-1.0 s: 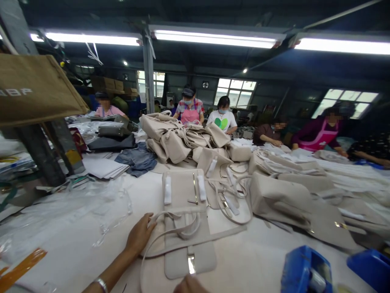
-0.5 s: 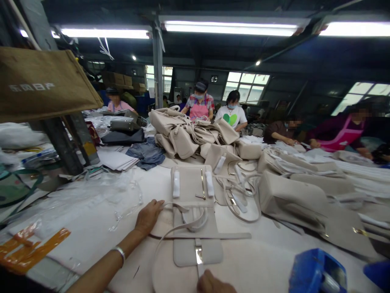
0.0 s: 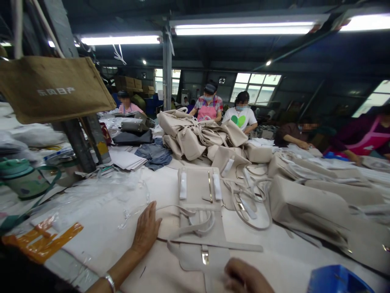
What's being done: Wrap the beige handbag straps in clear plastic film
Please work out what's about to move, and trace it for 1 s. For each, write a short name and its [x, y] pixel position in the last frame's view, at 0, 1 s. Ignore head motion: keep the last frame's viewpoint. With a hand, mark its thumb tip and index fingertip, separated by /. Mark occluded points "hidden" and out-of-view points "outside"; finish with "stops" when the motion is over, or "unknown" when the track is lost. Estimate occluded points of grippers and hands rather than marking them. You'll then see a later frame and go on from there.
beige handbag with straps: [201, 216] [194, 204]
left hand: [159, 218]/[156, 204] [167, 222]/[166, 207]

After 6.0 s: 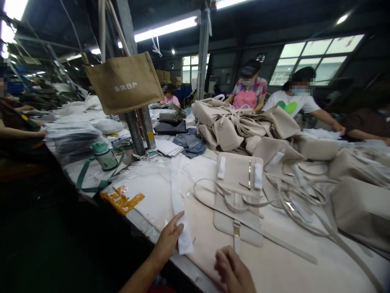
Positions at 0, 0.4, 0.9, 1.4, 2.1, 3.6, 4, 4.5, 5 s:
clear plastic film sleeve: [180, 212] [181, 212] [176, 204] [172, 209] [183, 216] [183, 220] [184, 240] [186, 242] [186, 243]
left hand: [185, 224]/[183, 214] [174, 224]/[176, 213] [195, 231]/[200, 226] [173, 248]/[174, 247] [172, 235]/[172, 241] [197, 264]/[194, 265] [190, 232]/[191, 237] [191, 229]/[193, 231] [189, 232]/[192, 220]
right hand: [220, 255]/[221, 267] [192, 238]/[194, 250] [200, 233]/[200, 236] [177, 241]/[180, 259] [201, 240]/[204, 244] [198, 245]/[200, 258] [276, 239]/[261, 228] [248, 225]/[242, 229] [249, 219]/[246, 216]

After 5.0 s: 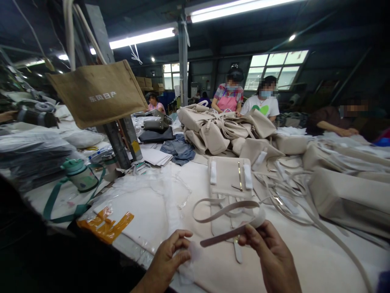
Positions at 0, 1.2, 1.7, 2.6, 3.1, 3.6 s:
clear plastic film sleeve: [188, 266] [188, 264] [189, 263] [190, 262] [190, 261] [209, 248]

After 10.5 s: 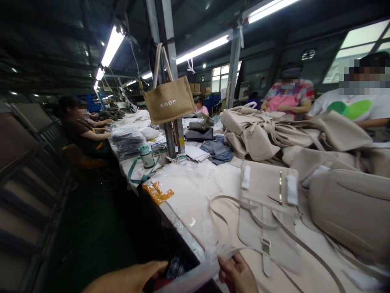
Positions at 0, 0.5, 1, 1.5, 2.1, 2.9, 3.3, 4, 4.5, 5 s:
beige handbag with straps: [268, 210] [265, 212] [258, 209] [257, 207] [258, 207] [263, 210] [265, 212] [262, 211] stops
clear plastic film sleeve: [186, 280] [197, 276] [188, 268] [186, 258] [184, 269] [219, 249] [215, 258] [207, 272] [203, 277] [208, 281]
left hand: outside/[171, 270] [199, 273]/[197, 271] [188, 256]/[185, 263] [187, 249]/[184, 258] [197, 244]/[204, 257] [219, 239]/[214, 244] [220, 242]/[219, 248] [206, 253]/[208, 252] [192, 278]/[194, 278] [201, 286]/[201, 281]
right hand: [221, 256]/[220, 251] [229, 250]/[217, 237] [194, 248]/[189, 247] [200, 237]/[194, 237] [212, 225]/[205, 226] [227, 231]/[216, 232] [233, 235]/[223, 234] [231, 268]/[228, 266] [231, 272]/[229, 271] [232, 274]/[231, 272]

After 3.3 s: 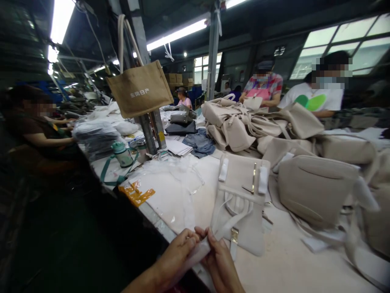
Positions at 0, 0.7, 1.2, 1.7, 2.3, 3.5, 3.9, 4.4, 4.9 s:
clear plastic film sleeve: [194, 256] [187, 270] [183, 277] [188, 279] [187, 284] [205, 262] [210, 257] [209, 258] [203, 254]
left hand: [199, 239]/[198, 244] [186, 251]/[188, 249] [172, 280]/[174, 279] [182, 286]/[182, 280] [174, 285]/[182, 268] [202, 252]/[201, 260] [213, 239]/[211, 246] [214, 241]/[217, 243] [198, 262]/[202, 245]
right hand: [212, 230]/[202, 229] [210, 262]/[208, 259] [210, 266]/[209, 264] [211, 268]/[211, 265] [212, 268]/[213, 263] [224, 234]/[217, 232] [221, 234]/[214, 232] [222, 233]/[216, 233] [222, 229]/[216, 230]

